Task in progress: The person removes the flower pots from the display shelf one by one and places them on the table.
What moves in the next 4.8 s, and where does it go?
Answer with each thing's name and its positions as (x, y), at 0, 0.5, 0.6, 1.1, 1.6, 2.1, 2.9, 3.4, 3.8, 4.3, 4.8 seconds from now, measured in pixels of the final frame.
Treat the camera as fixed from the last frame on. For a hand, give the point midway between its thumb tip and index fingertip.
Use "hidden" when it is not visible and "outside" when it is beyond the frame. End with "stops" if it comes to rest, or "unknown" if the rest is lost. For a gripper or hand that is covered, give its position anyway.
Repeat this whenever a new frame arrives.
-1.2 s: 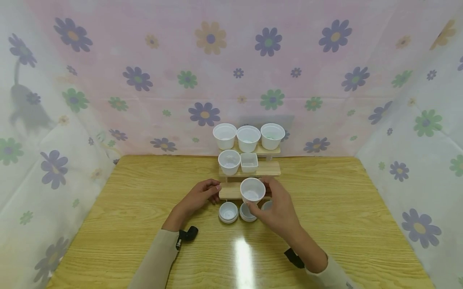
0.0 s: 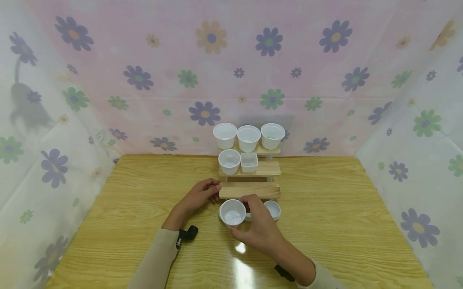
round white plastic pot: (232, 214) (227, 222) (227, 223) (224, 228) stops
right hand: (229, 216) (225, 224) (224, 225) (221, 229) (221, 232) (221, 232) (228, 220) (239, 197) (243, 188) (249, 177) (250, 168)

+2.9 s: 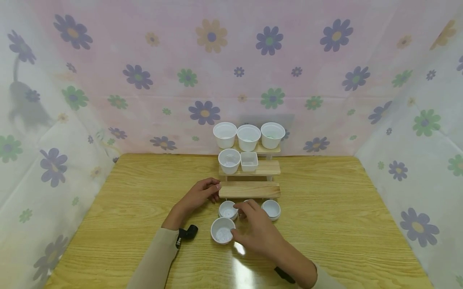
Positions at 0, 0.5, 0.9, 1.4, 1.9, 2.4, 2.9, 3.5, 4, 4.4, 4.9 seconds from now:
square white plastic pot: (249, 161) (249, 161) (249, 161) (249, 161) (249, 161) (249, 161) (249, 161) (249, 162) (250, 163) (251, 166) (251, 172)
right hand: (228, 219) (239, 197) (243, 187) (249, 176) (250, 167) (246, 164) (246, 162) (248, 162) (248, 163) (248, 166) (250, 174)

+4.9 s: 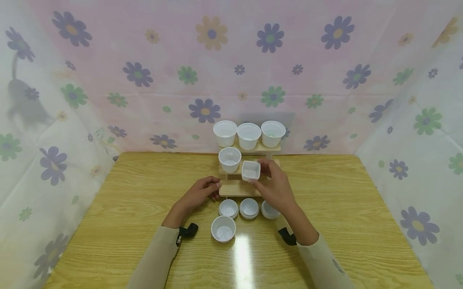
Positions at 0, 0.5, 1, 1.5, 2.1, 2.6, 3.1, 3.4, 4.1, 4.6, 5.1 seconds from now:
square white plastic pot: (251, 171) (250, 180) (249, 189) (248, 199) (247, 209) (249, 216) (249, 223) (248, 226) (247, 230) stops
right hand: (250, 172) (249, 182) (247, 191) (246, 201) (245, 211) (247, 218) (248, 224) (247, 229) stops

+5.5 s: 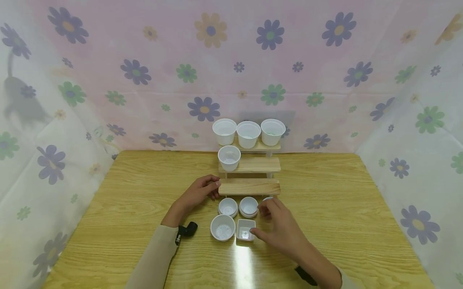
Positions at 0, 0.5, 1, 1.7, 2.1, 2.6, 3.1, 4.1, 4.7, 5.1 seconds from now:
right hand: (250, 221) (251, 205) (247, 194) (242, 178) (239, 171) (235, 165) (232, 161) (226, 158) stops

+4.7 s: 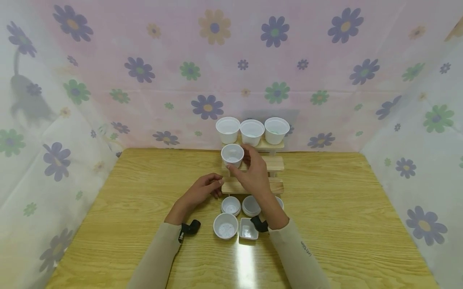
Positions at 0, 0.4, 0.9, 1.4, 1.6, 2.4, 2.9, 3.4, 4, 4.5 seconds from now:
round white plastic pot: (232, 156) (233, 156) (234, 158) (236, 159) (238, 159) (246, 166) (248, 171) (252, 179) (259, 188) (262, 195)
right hand: (229, 156) (230, 156) (230, 158) (232, 160) (234, 161) (242, 165) (242, 171) (247, 180) (253, 188) (255, 195)

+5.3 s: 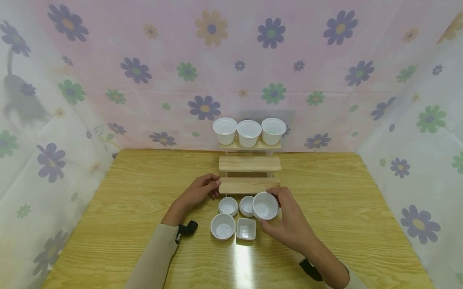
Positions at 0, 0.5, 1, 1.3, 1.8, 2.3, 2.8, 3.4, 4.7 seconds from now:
round white plastic pot: (265, 206) (268, 214) (271, 222) (271, 225) stops
right hand: (258, 207) (260, 214) (264, 222) (265, 226) (265, 228) (265, 229) (262, 222) (271, 201) (279, 161)

